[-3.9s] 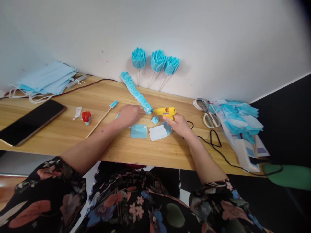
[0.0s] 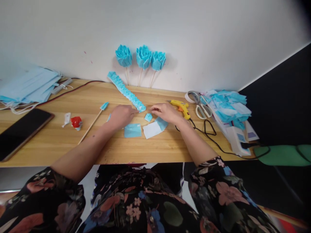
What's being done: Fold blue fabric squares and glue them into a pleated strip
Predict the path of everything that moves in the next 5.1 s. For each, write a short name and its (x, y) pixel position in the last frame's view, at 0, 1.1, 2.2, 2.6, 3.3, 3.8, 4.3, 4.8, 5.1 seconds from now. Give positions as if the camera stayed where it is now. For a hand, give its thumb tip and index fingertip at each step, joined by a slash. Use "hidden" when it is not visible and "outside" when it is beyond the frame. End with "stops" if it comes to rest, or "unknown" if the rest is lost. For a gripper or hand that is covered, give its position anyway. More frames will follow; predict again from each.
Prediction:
small folded blue fabric petal: (148, 117) (158, 103) (157, 108) (157, 108) (155, 107) (144, 111) stops
left hand: (132, 112)/(137, 111) (132, 112)/(138, 113) (150, 132)/(149, 135) (150, 132)/(149, 136) (132, 107)/(137, 107) (131, 110)/(137, 110) (130, 109)/(138, 110) (134, 110)/(140, 111) (134, 111)/(139, 112)
right hand: (152, 111)/(148, 111) (160, 102)/(161, 103) (165, 103)/(162, 103) (164, 107)/(160, 105) (159, 105)/(157, 106) (147, 108)/(146, 110) (147, 107)/(145, 109) stops

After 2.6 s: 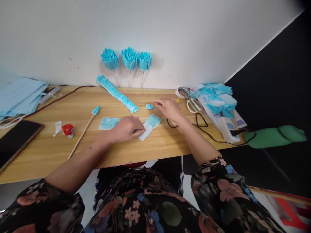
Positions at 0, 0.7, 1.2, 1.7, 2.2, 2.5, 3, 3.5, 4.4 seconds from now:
small folded blue fabric petal: (150, 107) (147, 106) (137, 112) stops
left hand: (144, 131)/(144, 135) (125, 108)/(129, 109) (124, 112)/(130, 111) (123, 111)/(131, 111) (127, 112)/(133, 112) (127, 113)/(132, 113) stops
right hand: (156, 105)/(152, 104) (151, 104)/(150, 106) (140, 108)/(139, 110) (139, 107)/(138, 110) (139, 108)/(138, 110) (139, 107)/(136, 109) (140, 110)/(133, 113) (146, 105)/(136, 108) (142, 109)/(133, 112)

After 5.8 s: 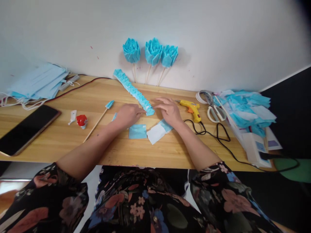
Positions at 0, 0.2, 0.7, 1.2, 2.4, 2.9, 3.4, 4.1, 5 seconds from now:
blue fabric square with white back: (166, 126) (166, 126) (166, 126) (166, 126) (166, 126) (166, 126) (180, 115) (171, 104) (159, 99)
white fabric square: (156, 133) (156, 133) (156, 133) (156, 133) (156, 133) (154, 131) (166, 120) (151, 121) (166, 132)
left hand: (139, 112)/(145, 113) (139, 112)/(145, 113) (140, 114)/(147, 115) (140, 114)/(146, 115) (118, 83)/(124, 95) (132, 93)/(130, 103) unknown
right hand: (162, 108)/(152, 109) (159, 108)/(150, 113) (157, 109)/(149, 114) (165, 105)/(157, 104) (172, 97)/(174, 109) (152, 142)/(153, 140) (189, 116)/(187, 118) (180, 104)/(180, 103) (171, 91)/(162, 95)

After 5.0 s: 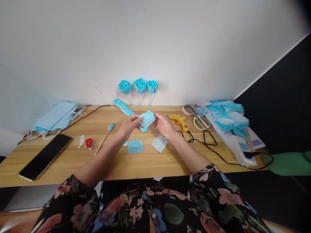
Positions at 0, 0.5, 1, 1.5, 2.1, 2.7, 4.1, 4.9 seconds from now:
blue fabric square with white back: (147, 119) (147, 125) (149, 122) (144, 120) (146, 127) (143, 127) (147, 122) (146, 124)
left hand: (145, 118)/(144, 120) (146, 124)/(143, 126) (138, 118)/(138, 119) (144, 122)/(145, 119) (144, 124)/(146, 120) (139, 121)/(141, 121) (147, 125)/(147, 121) (149, 128)/(146, 131)
right hand: (155, 113)/(150, 115) (149, 120)/(149, 122) (154, 117)/(152, 119) (151, 122)/(145, 117) (148, 123)/(148, 124) (151, 123)/(148, 124) (149, 122)/(147, 115) (148, 122)/(146, 117)

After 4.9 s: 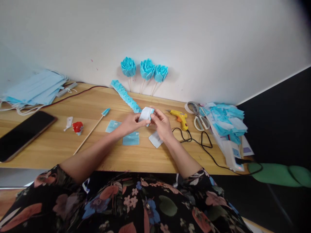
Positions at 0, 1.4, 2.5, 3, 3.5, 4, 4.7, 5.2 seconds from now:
blue fabric square with white back: (146, 116) (149, 110) (148, 116) (147, 115) (145, 110) (146, 110) stops
left hand: (149, 121)/(146, 123) (142, 112)/(139, 116) (147, 119)/(144, 121) (146, 118)/(144, 120) (143, 113)/(138, 118) (144, 113)/(141, 120) (143, 113)/(139, 119) (146, 114)/(143, 121)
right hand: (150, 114)/(148, 108) (155, 112)/(156, 117) (153, 113)/(152, 114) (155, 112)/(154, 112) (161, 108)/(155, 107) (153, 113)/(152, 119) (149, 115)/(151, 118) (151, 114)/(153, 119)

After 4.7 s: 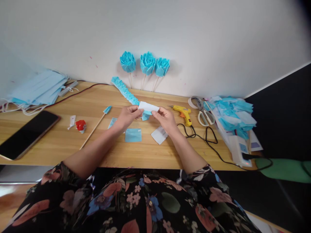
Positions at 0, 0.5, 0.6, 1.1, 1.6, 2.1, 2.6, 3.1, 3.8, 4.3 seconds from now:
blue fabric square with white back: (149, 108) (149, 107) (148, 107) (145, 105) (145, 106) (145, 106) (144, 108) (144, 107) (130, 97) (134, 105)
left hand: (145, 110)/(140, 116) (147, 111)/(145, 117) (146, 110)/(144, 117) (142, 107)/(141, 112) (143, 107)/(142, 111) (141, 105)/(141, 109) (143, 108)/(143, 111) (142, 106)/(142, 111) (128, 96)/(129, 98) (132, 101)/(134, 103)
right hand: (151, 112)/(153, 115) (152, 111)/(155, 116) (151, 112)/(153, 116) (155, 108)/(152, 114) (150, 113)/(152, 119) (155, 109)/(152, 111) (151, 115)/(146, 112) (153, 115)/(148, 113) (156, 110)/(153, 107) (155, 115)/(147, 115)

